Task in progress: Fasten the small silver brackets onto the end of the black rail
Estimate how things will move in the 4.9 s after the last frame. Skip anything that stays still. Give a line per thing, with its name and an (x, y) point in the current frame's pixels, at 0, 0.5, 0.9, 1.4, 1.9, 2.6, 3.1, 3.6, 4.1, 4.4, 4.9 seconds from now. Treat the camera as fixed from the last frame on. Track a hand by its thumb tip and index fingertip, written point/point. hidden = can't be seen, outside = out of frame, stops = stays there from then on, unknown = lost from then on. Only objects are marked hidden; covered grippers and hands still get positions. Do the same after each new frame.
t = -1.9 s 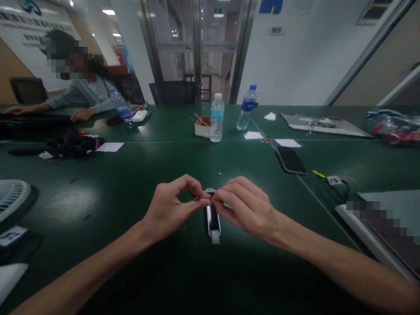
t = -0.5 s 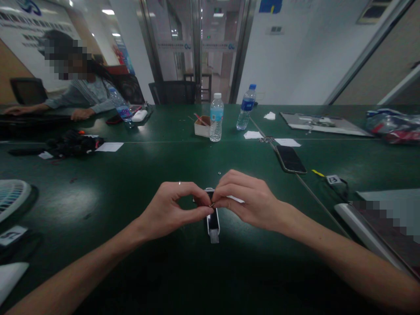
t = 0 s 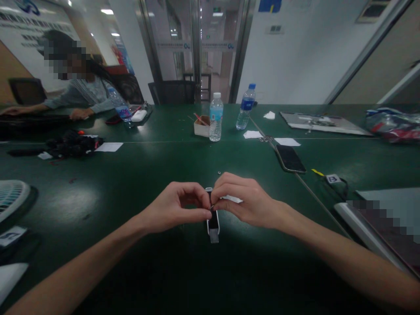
left hand: (209, 217)/(208, 211) (203, 191)/(208, 187) (205, 193)/(207, 189) (198, 192)/(197, 190) (199, 194)/(199, 194) stops
right hand: (214, 206)/(212, 206) (211, 192)/(208, 193) (209, 190)/(205, 194) (221, 193)/(222, 191) (220, 192)/(221, 193) (230, 180)/(229, 181) (223, 194)/(221, 190) stops

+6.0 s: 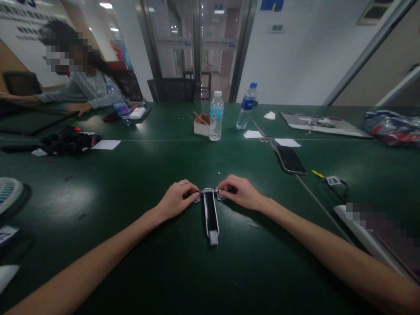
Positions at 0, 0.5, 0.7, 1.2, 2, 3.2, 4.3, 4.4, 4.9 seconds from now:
small silver nut: (219, 172) (219, 172) (219, 172) (219, 172) (218, 173) (209, 188) (189, 181) stops
left hand: (198, 194)/(199, 194) (198, 194)/(199, 193) (198, 194)/(199, 193) (198, 194)/(199, 194) (198, 195)/(199, 193) (202, 196)/(202, 195) (190, 184)/(191, 182) (192, 185)/(192, 183) (192, 187)/(193, 181)
right hand: (221, 194)/(219, 192) (221, 190)/(219, 190) (221, 188)/(220, 192) (223, 186)/(220, 190) (227, 181)/(219, 173) (212, 189)/(210, 190) (194, 184)/(190, 183) stops

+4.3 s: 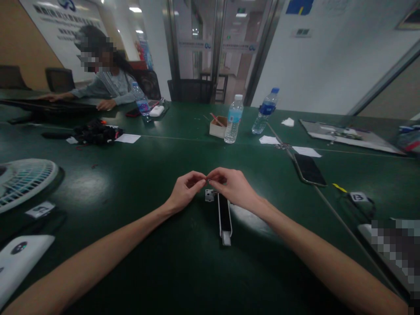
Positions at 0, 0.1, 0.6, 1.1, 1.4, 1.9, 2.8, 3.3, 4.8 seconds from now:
left hand: (206, 182)/(206, 181) (208, 183)/(207, 181) (207, 186)/(208, 180) (211, 192)/(212, 191) (212, 193)/(212, 192) (212, 192)/(211, 190) (211, 191)/(211, 186) stops
right hand: (210, 183)/(206, 181) (211, 183)/(207, 181) (212, 182)/(207, 179) (238, 191)/(237, 192) (237, 194)/(234, 194) stops

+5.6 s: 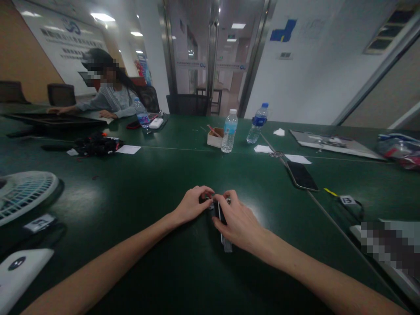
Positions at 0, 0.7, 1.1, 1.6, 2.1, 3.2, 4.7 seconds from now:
black rail with silver edges: (223, 224) (251, 173) (256, 161) (256, 160) (256, 160) (251, 164) (257, 166)
right hand: (214, 217)/(212, 200) (250, 169)/(247, 167) (254, 158)/(252, 156) (255, 157)/(254, 153) (255, 157)/(253, 153) (252, 162)/(248, 157) (251, 160)/(261, 158)

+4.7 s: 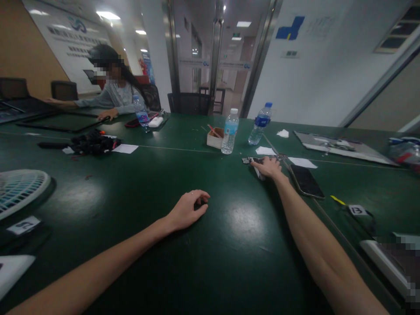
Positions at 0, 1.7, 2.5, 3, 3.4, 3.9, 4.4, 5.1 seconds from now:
black rail with silver edges: (259, 169) (257, 169) (254, 169) (253, 170) (256, 165) (257, 164) (259, 165) (237, 192)
left hand: (206, 207)/(210, 200) (206, 207)/(209, 201) (206, 207)/(209, 201) (206, 207)/(209, 201) (206, 206)/(210, 201) (206, 207)/(210, 201) (206, 207)/(210, 201) (204, 201)/(206, 190)
right hand: (252, 163)/(263, 160) (251, 166)/(260, 165) (250, 167)/(255, 170) (249, 167)/(254, 172) (251, 167)/(257, 163) (253, 167)/(257, 160) (257, 160)/(254, 164) (232, 194)/(233, 187)

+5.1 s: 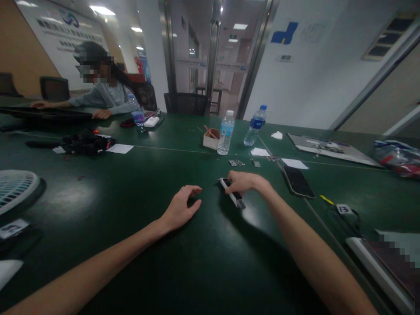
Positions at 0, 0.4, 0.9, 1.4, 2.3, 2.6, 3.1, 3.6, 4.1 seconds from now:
black rail with silver edges: (232, 192) (215, 246) (216, 256) (215, 258) (217, 258) (217, 257) (216, 259) (216, 254) (216, 258)
small silver bracket: (232, 163) (232, 163) (232, 163) (221, 189) (219, 207) stops
left hand: (200, 201)/(202, 191) (209, 216)/(212, 214) (212, 226)/(217, 222) (211, 226)/(217, 221) (213, 226)/(218, 222) (213, 227)/(217, 222) (213, 225)/(217, 221) (212, 226)/(217, 222) (211, 223)/(217, 219)
right hand: (228, 194)/(228, 187) (226, 175)/(234, 175) (233, 161)/(237, 156) (223, 195)/(219, 183) (237, 156)/(238, 156) (236, 154)/(239, 154) (236, 164)/(236, 164) (246, 154)/(247, 154) (241, 183)/(240, 178)

